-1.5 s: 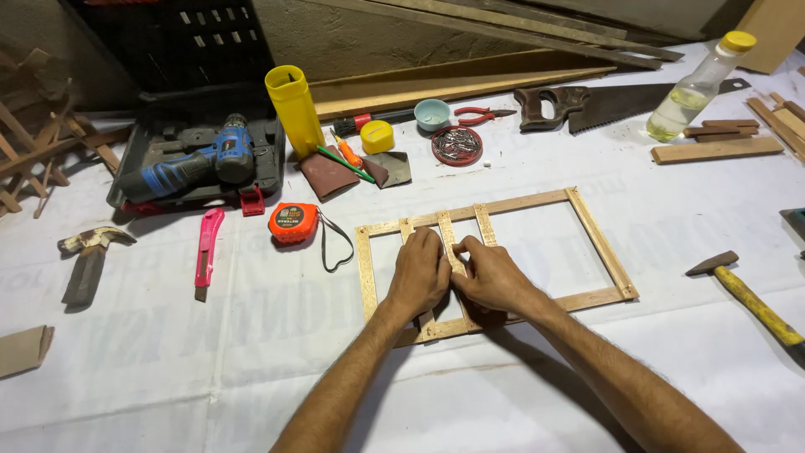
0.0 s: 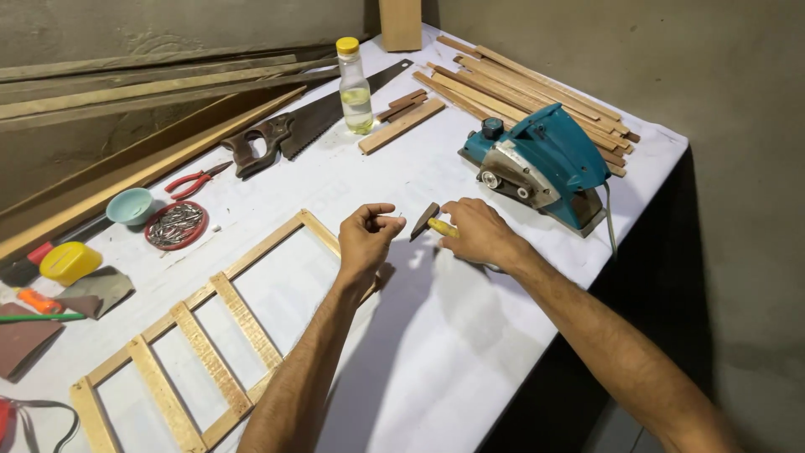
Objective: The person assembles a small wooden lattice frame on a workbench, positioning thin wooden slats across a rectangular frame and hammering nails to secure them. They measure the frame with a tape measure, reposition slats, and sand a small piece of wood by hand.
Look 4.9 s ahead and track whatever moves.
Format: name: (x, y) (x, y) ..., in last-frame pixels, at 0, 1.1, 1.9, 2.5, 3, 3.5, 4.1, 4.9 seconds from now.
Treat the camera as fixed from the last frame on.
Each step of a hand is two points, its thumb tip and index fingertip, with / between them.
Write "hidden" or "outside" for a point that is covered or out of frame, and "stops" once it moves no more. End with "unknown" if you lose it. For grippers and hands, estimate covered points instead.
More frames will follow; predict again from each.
yellow-handled hammer: (475, 245) (280, 268) (230, 302) (232, 303) (232, 304) (241, 307) (181, 331) (181, 321)
left hand: (402, 221)/(393, 211) (188, 279)/(186, 276) (180, 302)/(179, 297) (186, 306)/(188, 296) (191, 309)/(190, 301) (207, 320)/(182, 305) stops
right hand: (443, 243)/(447, 210) (262, 250)/(276, 247) (224, 338)/(238, 280) (220, 339)/(240, 281) (219, 341)/(239, 281) (221, 339)/(242, 280) (197, 304)/(164, 289) (195, 297)/(168, 276)

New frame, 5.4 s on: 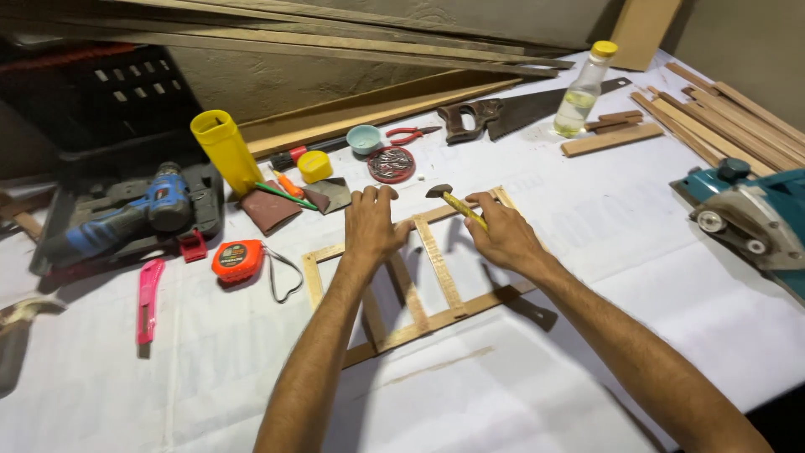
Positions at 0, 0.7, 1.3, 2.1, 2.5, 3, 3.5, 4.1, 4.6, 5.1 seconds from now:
yellow-handled hammer: (496, 235) (676, 304) stops
folded tan sandpaper: outside outside outside outside outside outside outside (12, 414) (147, 323) (264, 263)
left hand: (412, 226)/(393, 195) (592, 261)/(594, 236) (476, 246)/(479, 215) (279, 291)/(264, 272) (126, 354)/(110, 343) outside outside outside (111, 350)/(75, 329) (235, 273)/(218, 254)
right hand: (467, 222)/(470, 199) (624, 280)/(636, 267) (489, 249)/(494, 235) (311, 286)/(315, 258) (168, 350)/(171, 318) outside/(7, 411) outside (9, 424)/(19, 415) (153, 334)/(163, 309) (279, 261)/(290, 273)

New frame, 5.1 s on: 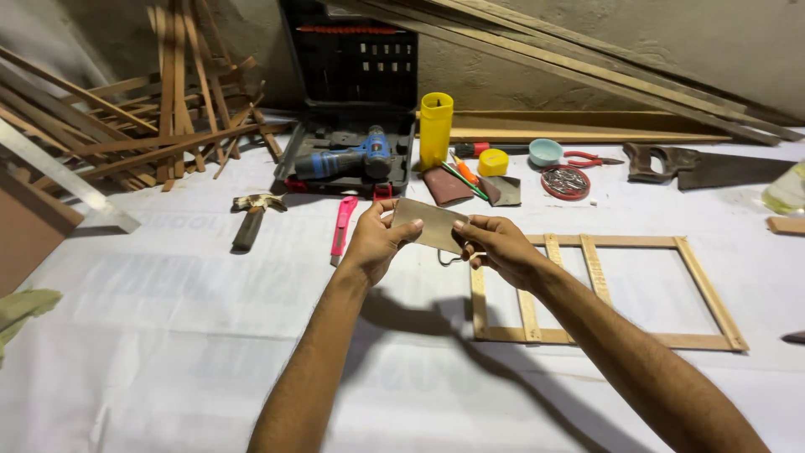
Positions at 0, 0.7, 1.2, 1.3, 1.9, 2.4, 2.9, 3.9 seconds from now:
folded tan sandpaper: (430, 225) (562, 242) (569, 259) (566, 260) (556, 257) (565, 261) (575, 259) (606, 260)
left hand: (420, 222)/(407, 204) (545, 237)/(542, 229) (542, 267)/(539, 255) (538, 267)/(532, 256) (538, 262)/(530, 246) (550, 239)/(541, 257) (562, 280)/(540, 245) (561, 356)/(551, 310)
right hand: (458, 224)/(458, 238) (602, 257)/(595, 242) (597, 296)/(599, 297) (595, 300)/(594, 300) (596, 279)/(604, 273) (598, 262)/(585, 244) (598, 267)/(579, 247) (617, 265)/(609, 249)

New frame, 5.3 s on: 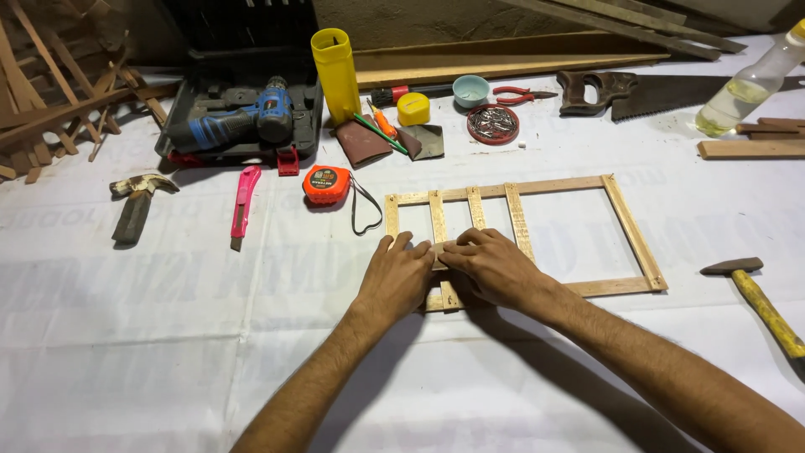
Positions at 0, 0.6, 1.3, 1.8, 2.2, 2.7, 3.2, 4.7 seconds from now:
folded tan sandpaper: (439, 257) (431, 208) (443, 265) (437, 210) (433, 212) (447, 259) (438, 205) (435, 197)
left hand: (423, 272)/(423, 259) (418, 229)/(419, 215) (430, 279)/(435, 270) (426, 223)/(430, 224) (424, 224)/(433, 222) (429, 276)/(435, 269) (430, 225)/(433, 200) (423, 214)/(430, 201)
right hand: (459, 273)/(442, 256) (447, 226)/(434, 211) (470, 283)/(444, 260) (465, 229)/(432, 203) (452, 226)/(437, 212) (472, 280)/(448, 258) (460, 222)/(437, 206) (452, 210)/(441, 199)

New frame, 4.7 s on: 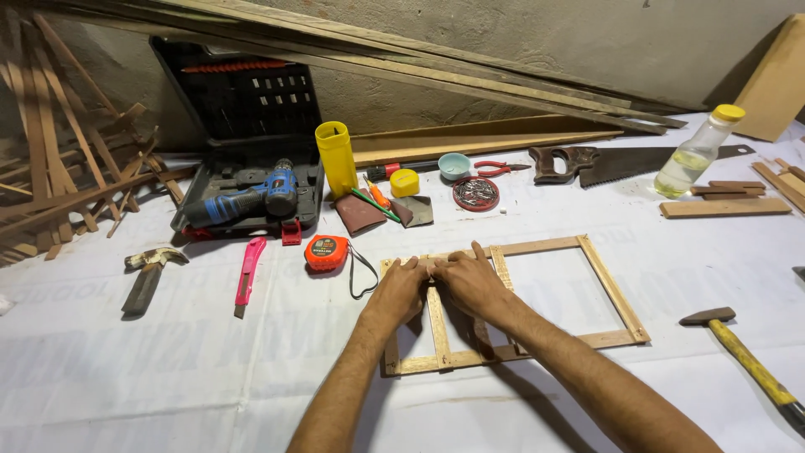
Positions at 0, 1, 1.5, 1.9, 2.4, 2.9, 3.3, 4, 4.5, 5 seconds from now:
folded tan sandpaper: (429, 271) (426, 278) (428, 279) (447, 317) (335, 311) (302, 304) stops
left hand: (418, 287)/(425, 275) (415, 298)/(421, 289) (419, 297)/(421, 291) (415, 325)/(422, 300) (308, 305)/(295, 302) (281, 304)/(271, 300) (281, 303)/(276, 303) (444, 292)/(437, 283) (451, 303)/(440, 284) (441, 298)/(425, 283)
right hand: (445, 283)/(434, 272) (452, 296)/(432, 283) (450, 303)/(434, 286) (455, 307)/(457, 305) (363, 299)/(365, 284) (329, 296)/(341, 286) (334, 295)/(343, 286) (488, 270)/(497, 273) (504, 301)/(523, 276) (507, 309)/(517, 280)

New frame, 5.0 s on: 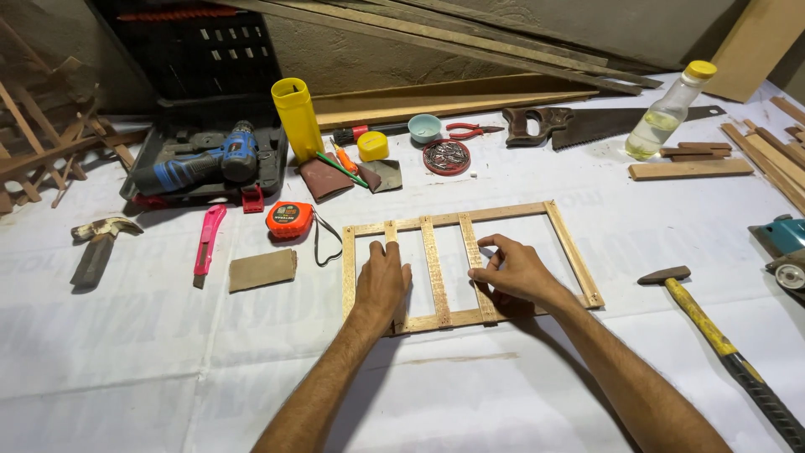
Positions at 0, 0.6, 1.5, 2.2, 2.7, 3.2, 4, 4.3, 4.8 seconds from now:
orange tape measure: (289, 220) (289, 220) (289, 220) (289, 220) (270, 224) (322, 207) (519, 247) (508, 249) (498, 256)
left hand: (407, 267)/(391, 252) (405, 267)/(392, 256) (391, 260)/(376, 246) (254, 230)/(247, 215) (246, 229)/(240, 213) (290, 200)/(300, 191) (449, 252)/(439, 251) (425, 269)/(423, 247) (430, 275)/(428, 253)
right hand: (473, 275)/(484, 246) (472, 275)/(480, 246) (465, 247)/(474, 223) (289, 241)/(294, 201) (265, 249)/(257, 199) (317, 245)/(286, 162) (508, 259)/(492, 246) (498, 258)/(490, 254) (484, 261)/(480, 260)

